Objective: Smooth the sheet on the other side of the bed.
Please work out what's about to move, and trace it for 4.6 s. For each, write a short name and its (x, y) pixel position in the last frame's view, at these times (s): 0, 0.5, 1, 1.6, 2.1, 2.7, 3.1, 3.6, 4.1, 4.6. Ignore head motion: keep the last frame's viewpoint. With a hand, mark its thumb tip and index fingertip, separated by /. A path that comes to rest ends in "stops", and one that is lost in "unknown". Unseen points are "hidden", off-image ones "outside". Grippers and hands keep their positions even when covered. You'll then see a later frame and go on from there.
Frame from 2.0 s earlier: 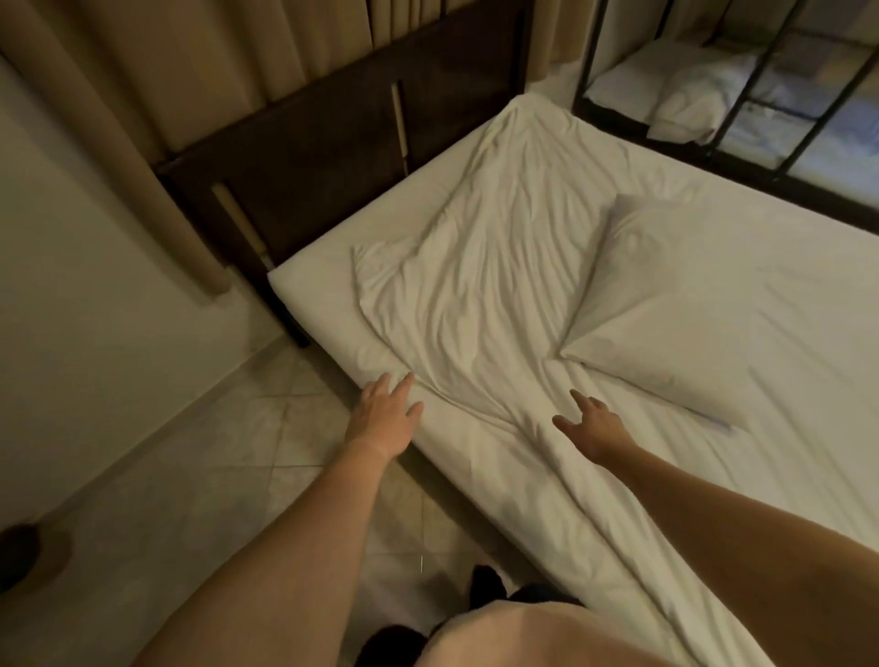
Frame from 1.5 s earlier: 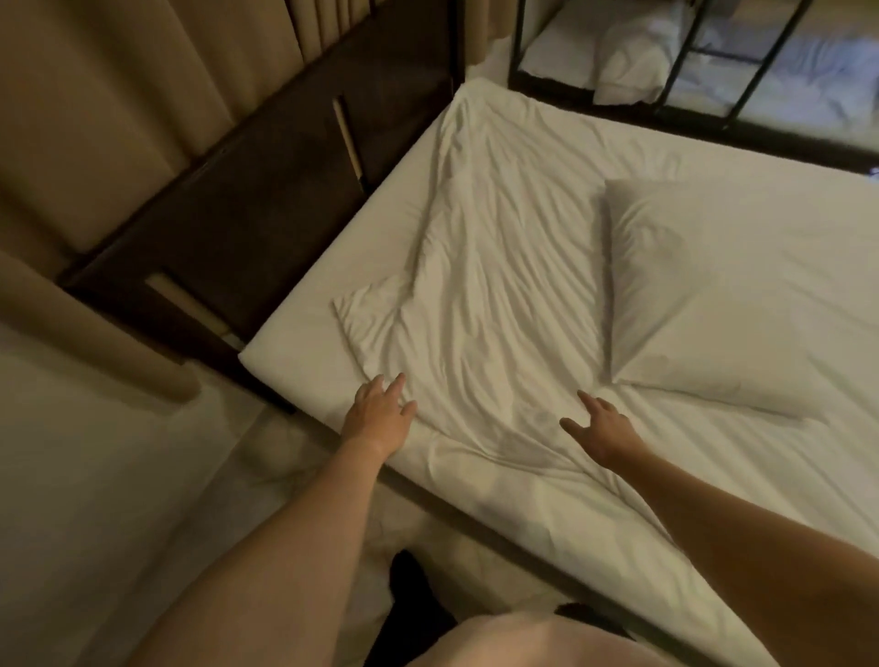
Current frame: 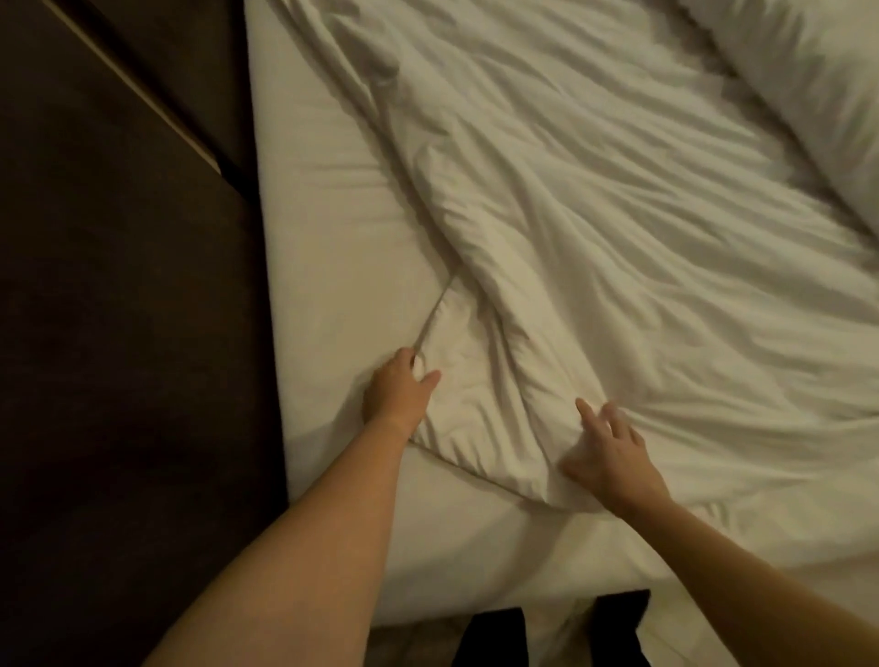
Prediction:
white top sheet: (632, 248) (567, 251) (592, 345) (581, 369) (572, 378) (643, 376) (607, 289) (607, 289) (702, 334) (728, 339)
left hand: (437, 373)/(416, 366) (287, 510)/(299, 501) (274, 659)/(288, 637) (387, 588)/(363, 533) (381, 610)/(390, 608) (442, 641)/(423, 632) (608, 588)/(600, 544) (819, 580)/(815, 538) (841, 522)/(829, 523) (816, 588)/(842, 578)
right hand: (560, 465)/(582, 401) (530, 501)/(532, 438) (538, 604)/(528, 533) (529, 588)/(525, 517) (538, 577)/(533, 564) (566, 599)/(555, 555) (708, 570)/(699, 518) outside outside outside

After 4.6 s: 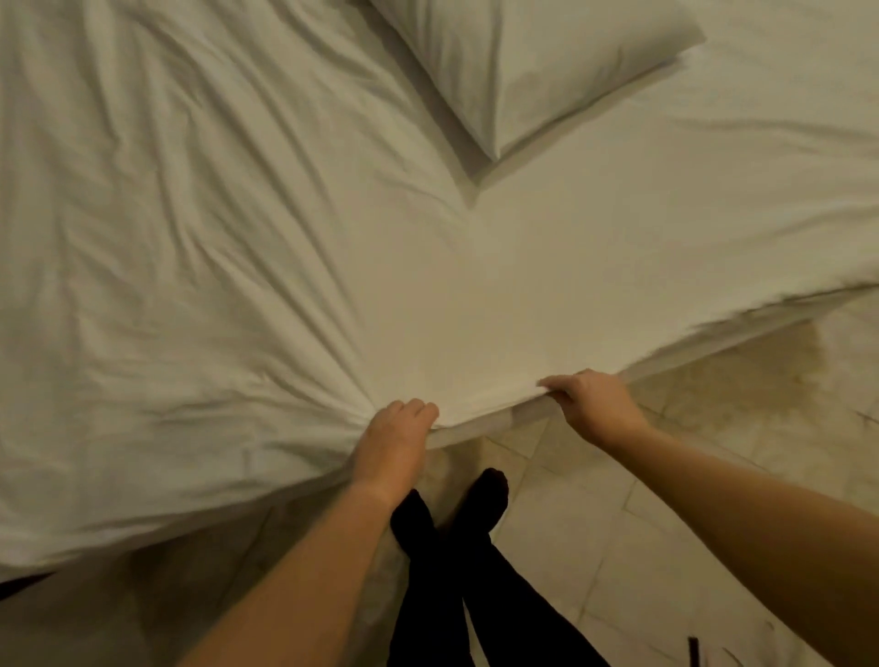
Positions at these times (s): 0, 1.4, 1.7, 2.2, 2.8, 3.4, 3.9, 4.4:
white top sheet: (412, 248) (661, 187) (675, 181) (739, 157) (467, 73) stops
left hand: (407, 442)/(428, 430) (716, 356)/(710, 322) (695, 331)/(699, 323) (721, 344)/(717, 346) (700, 304)/(676, 262) (695, 311)/(675, 263) (606, 243)/(578, 237) (481, 134)/(448, 147)
right hand: (551, 389)/(541, 381) (804, 322)/(791, 291) (798, 301)/(792, 293) (830, 313)/(822, 319) (793, 272)/(791, 233) (773, 283)/(765, 243) (758, 236)/(749, 222) (697, 65)/(699, 28)

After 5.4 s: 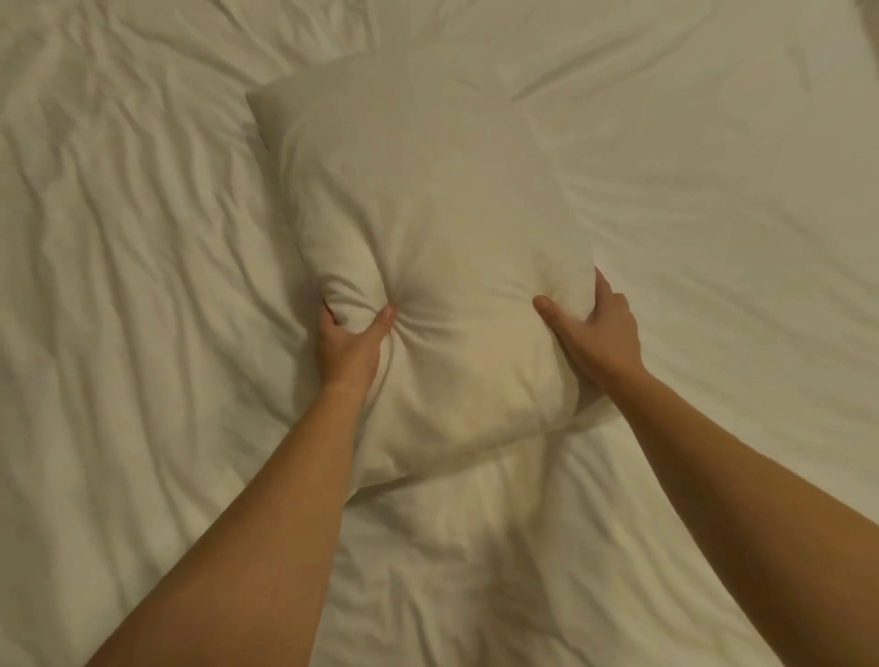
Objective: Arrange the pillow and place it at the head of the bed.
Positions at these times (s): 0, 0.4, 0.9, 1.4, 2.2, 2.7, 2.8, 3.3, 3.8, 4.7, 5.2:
white pillow: (433, 261) (427, 273) (221, 281) (42, 292) (155, 302) (153, 302) (154, 302) (95, 292) outside (8, 328) (8, 328)
left hand: (393, 305)/(340, 302) (336, 288)/(320, 285) outside outside (2, 379)/outside outside outside outside outside outside outside
right hand: (540, 295)/(588, 265) (562, 288)/(547, 292) (276, 305)/(269, 332) outside (144, 398)/(185, 361) (94, 399)/(229, 360) (97, 389)/(224, 347) (52, 351)/(56, 363) outside outside outside

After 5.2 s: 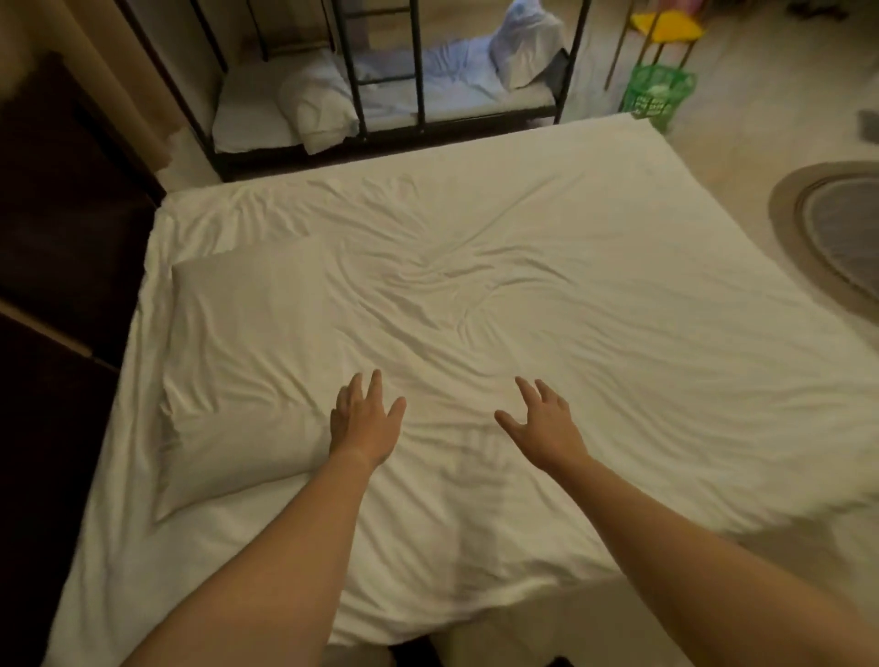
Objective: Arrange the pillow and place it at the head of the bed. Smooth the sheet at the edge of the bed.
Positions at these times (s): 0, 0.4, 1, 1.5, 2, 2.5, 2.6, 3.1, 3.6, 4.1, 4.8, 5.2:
white top sheet: (467, 344) (467, 344) (467, 344) (467, 344) (467, 344) (467, 344) (467, 344) (721, 305) (740, 283) (689, 273) (581, 316) (533, 334)
left hand: (401, 396)/(376, 369) (590, 397)/(557, 367) (750, 320)/(722, 302) (806, 285)/(777, 272) (805, 258)/(781, 245) (773, 256)/(754, 244) (767, 255)/(751, 242) (752, 253)/(747, 241) (743, 238)/(731, 225) (695, 221)/(698, 202) (581, 245)/(588, 216) (506, 264)/(517, 231)
right hand: (499, 410)/(523, 376) (700, 418)/(721, 389) outside outside outside (865, 360)/(878, 347) (864, 360)/outside (862, 361)/(867, 353) (862, 346)/(851, 342) (793, 349)/(783, 328) (668, 401)/(667, 372) (571, 431)/(570, 397)

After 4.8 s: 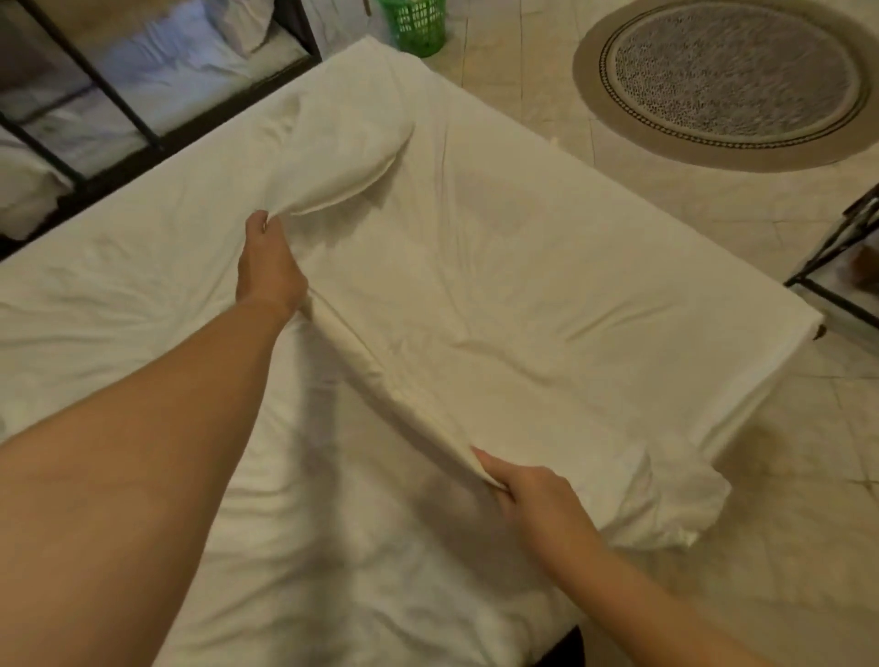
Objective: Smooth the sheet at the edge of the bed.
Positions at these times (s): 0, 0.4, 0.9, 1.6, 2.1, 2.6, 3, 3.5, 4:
white top sheet: (330, 385) (265, 453) (120, 544) outside outside outside outside outside outside
left hand: (289, 273)/(278, 224) (175, 362)/(166, 302) outside outside outside outside outside outside outside
right hand: (480, 482)/(459, 439) (350, 619)/(327, 564) outside outside outside outside outside outside outside

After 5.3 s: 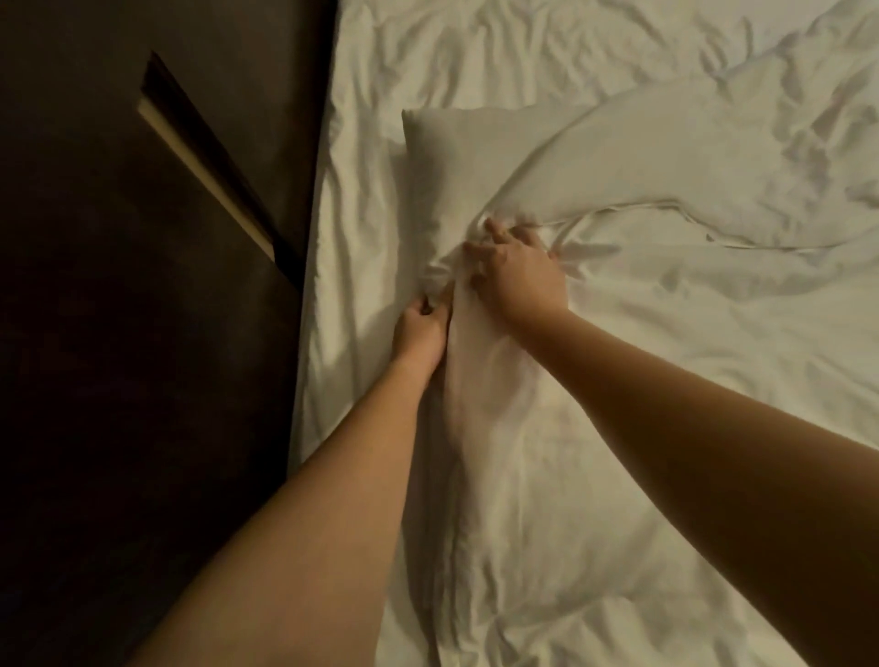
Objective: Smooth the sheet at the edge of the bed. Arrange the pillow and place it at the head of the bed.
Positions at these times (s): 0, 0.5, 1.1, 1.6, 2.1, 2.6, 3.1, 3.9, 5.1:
white top sheet: (618, 316) (701, 301) outside hidden hidden hidden hidden hidden hidden
white pillow: (467, 289) (470, 250) (401, 253) (330, 301) (273, 180) (336, 280) (333, 227) (494, 338) outside
left hand: (447, 282)/(442, 296) (457, 266)/(449, 295) (368, 93)/(321, 170) outside unknown
right hand: (479, 276)/(467, 243) (523, 249)/(508, 230) (644, 167)/(646, 124) (432, 265)/(470, 212) (507, 127)/(499, 194) (421, 372)/(370, 391) (458, 279)/(400, 298) outside/(831, 380) outside

